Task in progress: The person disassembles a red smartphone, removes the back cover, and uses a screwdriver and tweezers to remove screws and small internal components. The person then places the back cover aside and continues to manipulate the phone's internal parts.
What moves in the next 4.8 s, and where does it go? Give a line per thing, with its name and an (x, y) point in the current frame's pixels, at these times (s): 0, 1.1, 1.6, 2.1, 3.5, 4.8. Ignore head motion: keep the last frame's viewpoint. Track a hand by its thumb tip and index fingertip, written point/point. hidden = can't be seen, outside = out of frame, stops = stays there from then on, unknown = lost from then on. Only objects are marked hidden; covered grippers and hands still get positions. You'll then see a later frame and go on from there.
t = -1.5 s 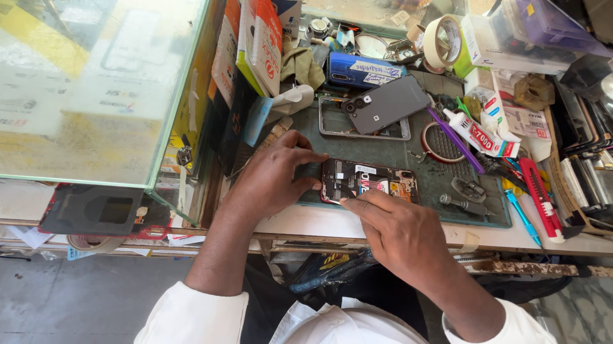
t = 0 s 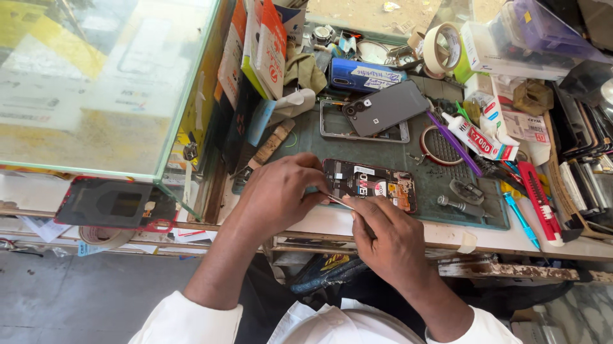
metal tweezers: (342, 203) (389, 199) (420, 220) (374, 225) (344, 243) (342, 243)
left hand: (323, 197)/(325, 193) (295, 181)/(282, 184) (327, 215)/(329, 149) (318, 209)/(319, 137) (316, 204)/(323, 151) (317, 202)/(326, 151)
right hand: (355, 214)/(348, 195) (389, 213)/(394, 200) (390, 221)/(388, 204) (348, 215)/(350, 204) (329, 226)/(326, 217) (328, 229)/(327, 215)

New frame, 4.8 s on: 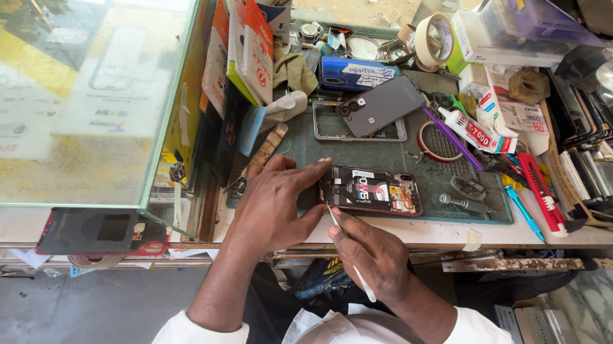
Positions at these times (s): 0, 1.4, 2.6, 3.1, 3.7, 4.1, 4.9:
metal tweezers: (351, 254) (369, 216) (376, 215) (374, 215) (374, 213) (374, 214) (377, 198)
small black speaker module: (328, 186) (329, 183) (311, 169) (309, 168) (303, 164) (284, 151) (324, 182)
left hand: (323, 212)/(328, 158) (325, 202)/(329, 161) (302, 177)/(298, 175) (300, 171)/(294, 170) (291, 166)/(286, 165) (275, 156)/(269, 161) (314, 184)/(303, 184)
right hand: (336, 239)/(334, 226) (341, 214)/(345, 204) (346, 215)/(354, 201) (346, 215)/(352, 203) (346, 216)/(350, 207) (347, 215)/(351, 207) (344, 205)/(358, 188)

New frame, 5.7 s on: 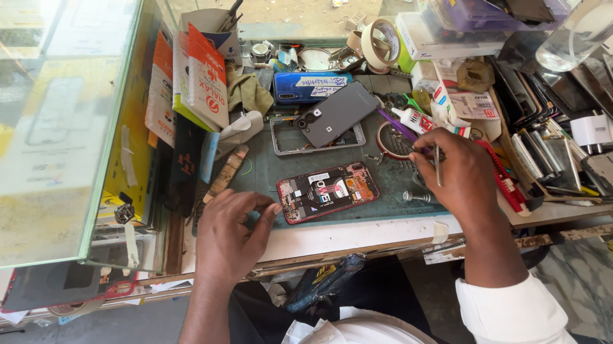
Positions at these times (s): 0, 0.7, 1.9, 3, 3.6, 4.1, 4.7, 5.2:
metal tweezers: (438, 164) (458, 162) (426, 168) (412, 171) (432, 161) (437, 162) stops
right hand: (414, 156)/(422, 143) (416, 165)/(422, 153) (396, 173)/(401, 160) (387, 172)/(393, 158) (397, 163)/(403, 151) (400, 165)/(406, 155) (406, 163)/(409, 157) (407, 167)/(408, 160)

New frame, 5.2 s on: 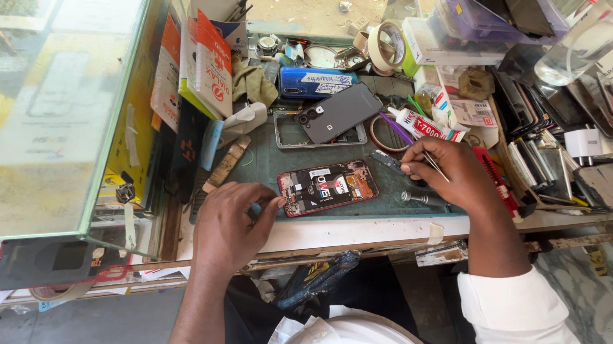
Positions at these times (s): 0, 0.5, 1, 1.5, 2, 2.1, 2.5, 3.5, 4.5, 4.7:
metal tweezers: (435, 165) (477, 169) (464, 186) (428, 169) (480, 174) (485, 179) (479, 165) (486, 176) stops
left hand: (281, 201)/(271, 202) (282, 202)/(271, 202) (286, 202)/(275, 201) (286, 201)/(275, 200) (293, 207)/(281, 195) (300, 211)/(284, 185) (317, 223)/(292, 153) (309, 219)/(307, 154) (307, 219)/(304, 154) (312, 221)/(302, 153)
right hand: (406, 167)/(407, 161) (445, 163)/(445, 157) (434, 181)/(440, 169) (402, 165)/(406, 156) (469, 178)/(470, 169) (473, 184)/(483, 184) (472, 173)/(487, 173) (364, 178)/(372, 163) (379, 187)/(369, 150) (382, 184)/(370, 148)

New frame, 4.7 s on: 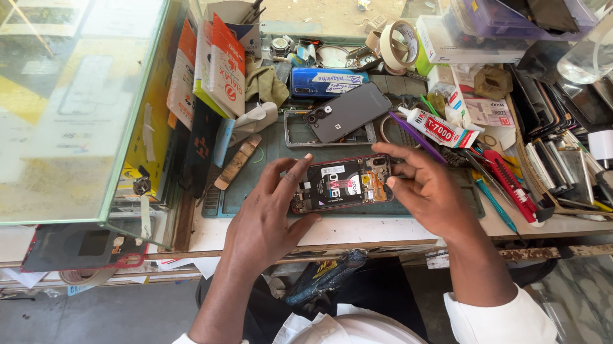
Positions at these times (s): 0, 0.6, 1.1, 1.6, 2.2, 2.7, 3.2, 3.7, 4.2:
red smartphone body with exposed battery: (342, 183) (343, 183) (354, 188) (353, 194) (351, 192) (339, 186) (328, 183) (320, 182) (308, 179)
phone display panel with silver back: hidden hidden hidden hidden hidden (364, 193) (362, 195) (364, 204) (376, 209)
left hand: (315, 218)/(305, 152) (321, 217)/(304, 155) (337, 230)/(318, 163) (341, 237)/(320, 172) (336, 241)/(318, 175) (342, 240)/(328, 167) (334, 241)/(322, 164) (331, 244)/(325, 167) (323, 247)/(323, 161)
right hand: (386, 184)/(375, 148) (398, 189)/(391, 147) (373, 222)/(395, 137) (374, 225)/(387, 146) (367, 222)/(382, 148) (356, 227)/(370, 149) (363, 229)/(380, 152) (370, 241)/(385, 158) (376, 249)/(389, 162)

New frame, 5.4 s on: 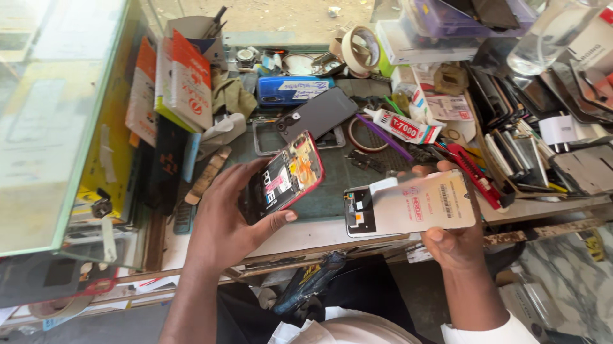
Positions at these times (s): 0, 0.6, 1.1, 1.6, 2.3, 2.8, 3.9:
red smartphone body with exposed battery: (282, 180) (283, 198) stops
phone display panel with silver back: (410, 204) (394, 206) (363, 216) (350, 242) (212, 230) (312, 256) hidden
left hand: (297, 221)/(266, 160) (296, 229)/(274, 173) (325, 237)/(301, 195) (322, 252)/(314, 244) (183, 249)/(168, 239) (294, 259)/(288, 253) (293, 214)/(265, 174)
right hand: (433, 232)/(442, 163) (420, 232)/(428, 159) (390, 222)/(396, 166) (382, 233)/(378, 216) (392, 223)/(383, 203) (340, 278)/(353, 235) (521, 135)/(541, 120)

